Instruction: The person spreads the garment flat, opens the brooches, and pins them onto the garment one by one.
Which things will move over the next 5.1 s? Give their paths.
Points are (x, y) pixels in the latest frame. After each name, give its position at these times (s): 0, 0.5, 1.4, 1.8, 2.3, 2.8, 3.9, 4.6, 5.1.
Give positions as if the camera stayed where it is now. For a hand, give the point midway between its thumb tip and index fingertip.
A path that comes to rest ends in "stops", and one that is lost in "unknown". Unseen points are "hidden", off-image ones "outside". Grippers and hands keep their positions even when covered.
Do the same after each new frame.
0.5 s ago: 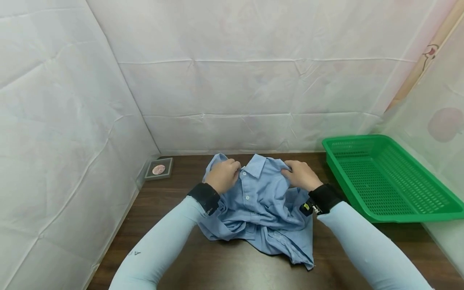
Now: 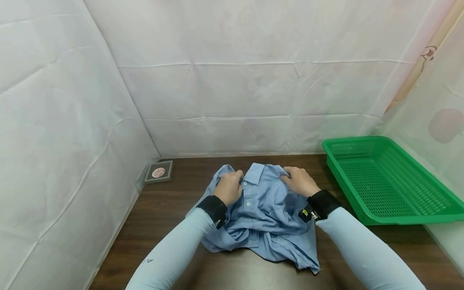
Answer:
left hand: (240, 183) (245, 187) (234, 166) (235, 176) (232, 185) (234, 183) (227, 170) (239, 189) (246, 202)
right hand: (282, 177) (283, 182) (275, 166) (276, 173) (273, 179) (275, 175) (272, 155) (274, 157) (276, 163)

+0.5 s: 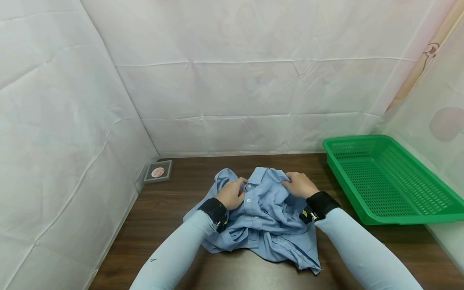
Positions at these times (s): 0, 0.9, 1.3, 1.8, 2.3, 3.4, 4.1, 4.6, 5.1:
left hand: (245, 187) (233, 165) (234, 176) (232, 185) (234, 183) (227, 170) (239, 189) (246, 202) (244, 197)
right hand: (283, 182) (275, 165) (276, 172) (273, 178) (275, 174) (272, 154) (274, 156) (276, 163) (276, 165)

